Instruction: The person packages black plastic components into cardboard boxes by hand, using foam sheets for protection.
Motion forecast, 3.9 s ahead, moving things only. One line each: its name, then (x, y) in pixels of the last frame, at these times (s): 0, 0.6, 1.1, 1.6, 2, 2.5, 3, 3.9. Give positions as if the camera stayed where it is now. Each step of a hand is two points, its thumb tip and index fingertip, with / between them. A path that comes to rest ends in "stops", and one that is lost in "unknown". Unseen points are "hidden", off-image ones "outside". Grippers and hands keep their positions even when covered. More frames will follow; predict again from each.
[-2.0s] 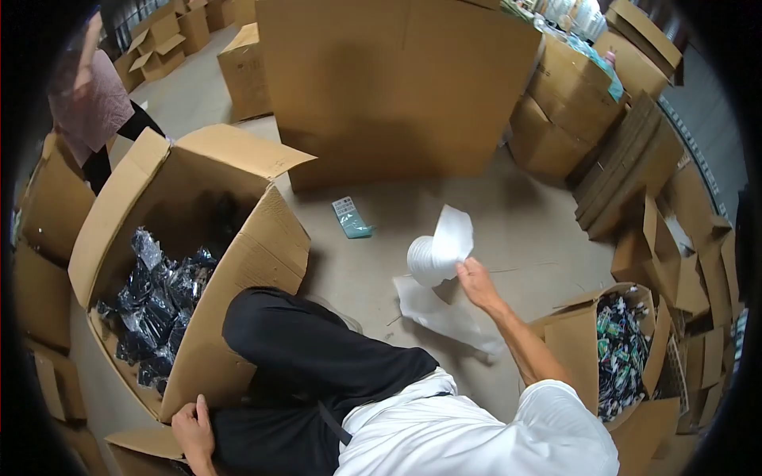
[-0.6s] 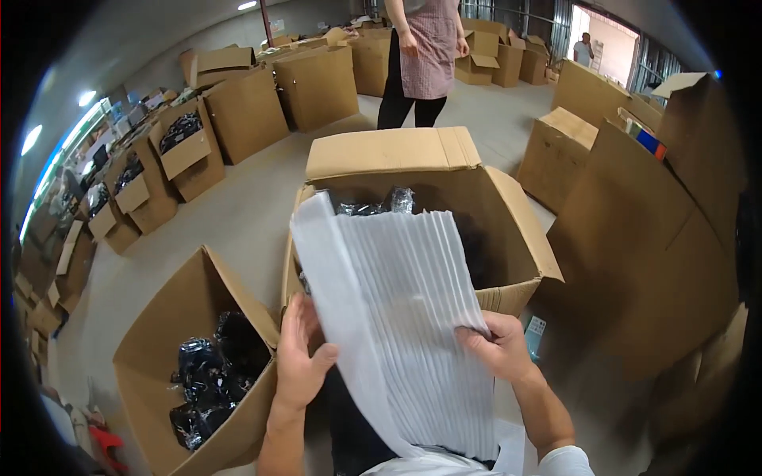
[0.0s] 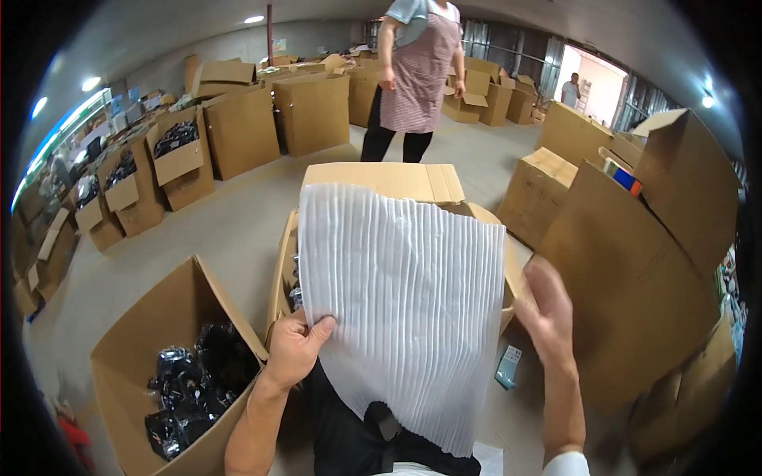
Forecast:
white ribbed foam sheet: (399, 309) (376, 350) (328, 368) (244, 336) (338, 340) (346, 269) (339, 283) (346, 282)
white foam offcut: hidden hidden (481, 310) (473, 465) (485, 457) (485, 457) (485, 457) hidden
left hand: (324, 321)/(329, 312) (366, 282)/(339, 232) (255, 256)/(253, 263) (157, 206)/(161, 204) (301, 221)/(281, 222) (348, 283)/(342, 241) (340, 342)/(331, 316) (179, 314)/(175, 309)
right hand: (503, 306)/(512, 270) (367, 288)/(373, 278) (552, 274)/(551, 278) (521, 473)/outside (439, 367)/(459, 316) (352, 243)/(351, 245) (359, 273)/(362, 252) (429, 295)/(426, 282)

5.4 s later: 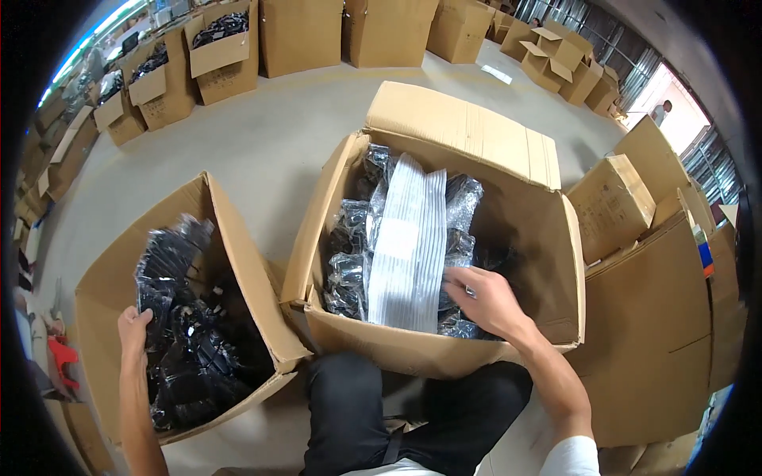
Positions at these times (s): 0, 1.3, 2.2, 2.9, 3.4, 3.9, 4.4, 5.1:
white ribbed foam sheet: (408, 248) (440, 252) (416, 241) (449, 282) (449, 282) (449, 282) (433, 254) (522, 255)
wrapped black plastic component: (169, 264) (171, 298) (190, 255) (547, 163) (653, 188) (634, 218) (590, 66) (409, 113)
left hand: (150, 315)/(141, 321) (168, 357)/(171, 366) (181, 336)/(179, 343) (362, 294)/(332, 316) (462, 283)/(439, 288) (517, 261)/(504, 263) (421, 210)/(426, 203) (362, 216)/(371, 219)
right hand: (453, 287)/(450, 272) (463, 246)/(456, 239) (422, 273)/(410, 244) (504, 194)/(480, 165) (585, 234)/(572, 175) (589, 269)/(622, 241) (436, 249)/(448, 228) (533, 226)/(537, 211)

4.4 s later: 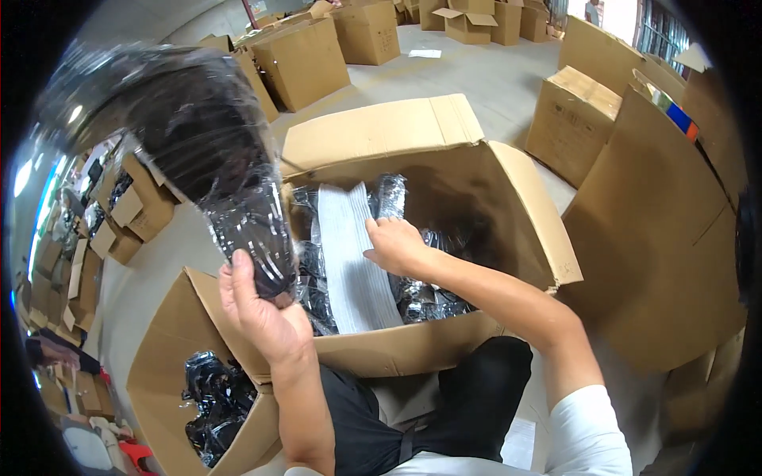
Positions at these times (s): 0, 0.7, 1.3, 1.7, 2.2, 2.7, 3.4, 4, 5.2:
white ribbed foam sheet: (352, 262) (464, 221) (453, 272) (447, 270) (429, 270) (429, 270) (446, 275) (474, 273) (455, 281)
wrapped black plastic component: (196, 131) (244, 182) (284, 173) (315, 169) (334, 173) (379, 178) (325, 170) (332, 174) (395, 188)
left hand: (235, 255)/(242, 247) (252, 263)/(260, 262) (280, 247)/(284, 248) (302, 246)/(308, 252) (321, 248)/(323, 260) (362, 252)/(359, 269) (301, 265)/(307, 276) (300, 262)/(302, 264) (371, 262)/(366, 278)
right hand: (366, 254)/(372, 232) (473, 186)/(473, 170) (470, 266)/(471, 245) (465, 251)/(462, 244) (435, 213)/(436, 205) (407, 224)/(384, 191) (429, 262)/(441, 258) (481, 251)/(480, 248) (406, 212)/(371, 187)

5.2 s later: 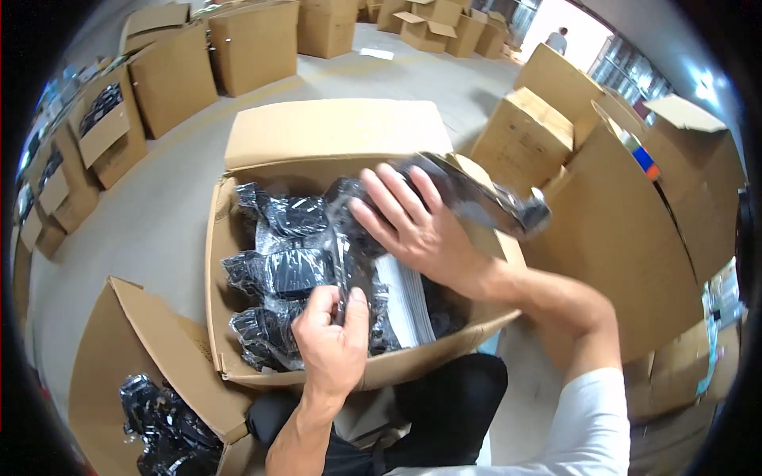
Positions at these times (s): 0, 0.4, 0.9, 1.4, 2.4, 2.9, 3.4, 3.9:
wrapped black plastic component: (387, 202) (428, 200) (416, 177) (389, 229) (389, 243) hidden hidden hidden
wrapped black plastic component: hidden hidden hidden hidden hidden outside outside (153, 436)
left hand: (356, 290)/(349, 308) (311, 297)/(308, 272) (336, 289)/(333, 279) (337, 306)/(331, 287) (366, 314)/(357, 294) (361, 311)/(350, 301) (174, 472)/(158, 469) (132, 460)/(126, 447)
right hand: (391, 230)/(359, 199) (426, 216)/(388, 174) (420, 204)/(419, 149) (393, 253)/(391, 213) (384, 266)/(373, 234) (414, 290)/(405, 272) (432, 300)/(435, 289) (447, 301)/(445, 297)

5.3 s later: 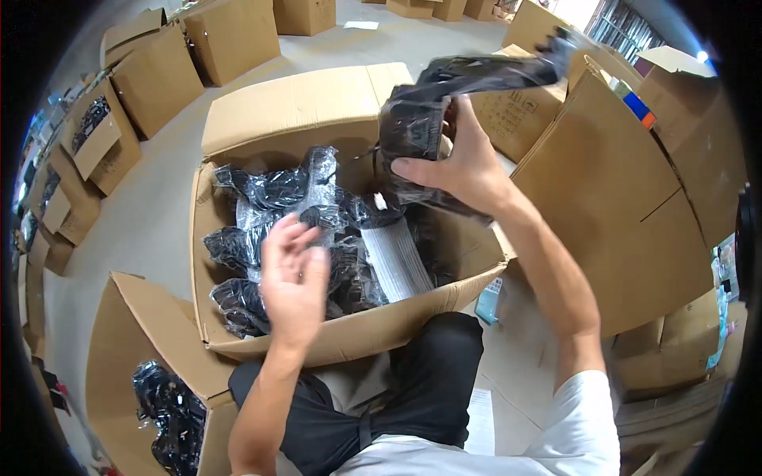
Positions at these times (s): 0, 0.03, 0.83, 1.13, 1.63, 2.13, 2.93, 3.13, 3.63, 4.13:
wrapped black plastic component: (419, 119) (410, 121) (386, 187) (384, 233) (374, 247) hidden hidden hidden hidden hidden
left hand: (323, 253)/(302, 225) (297, 251)/(278, 229) (287, 270)/(275, 252) (290, 282)/(277, 257) (293, 291)/(282, 264) (321, 268)/(305, 248) (276, 295)/(274, 294) (272, 345)/(263, 344) (281, 332)/(263, 325) (275, 324)/(248, 315)
right hand: (395, 170)/(420, 104) (397, 168)/(418, 100) (406, 222)/(395, 167) (409, 258)/(385, 215) (387, 267)/(369, 236) (392, 233)/(385, 230) (367, 279)/(379, 273) (367, 288)/(385, 276) (367, 277)/(379, 258) (366, 277)/(376, 259)

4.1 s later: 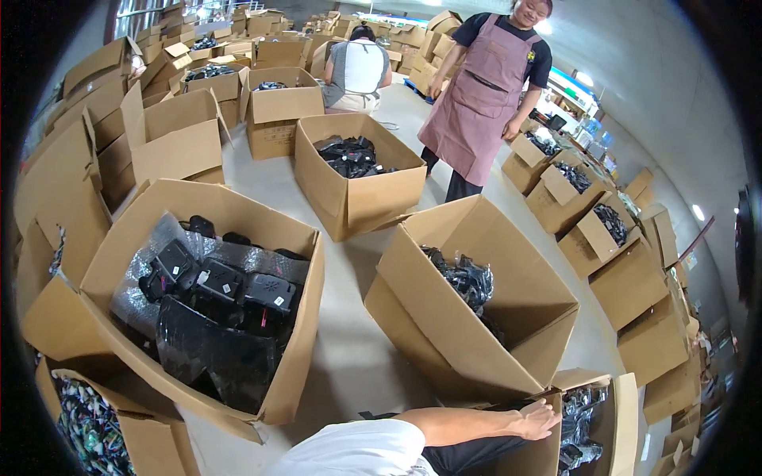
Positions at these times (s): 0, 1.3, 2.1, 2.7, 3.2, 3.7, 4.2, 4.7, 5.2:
left hand: (546, 434)/(554, 418) (546, 440)/(545, 434) (553, 441)/(559, 430) (548, 439)/(549, 431) (549, 439)/(546, 436) (550, 439)/(552, 432) (547, 439)/(542, 436) stops

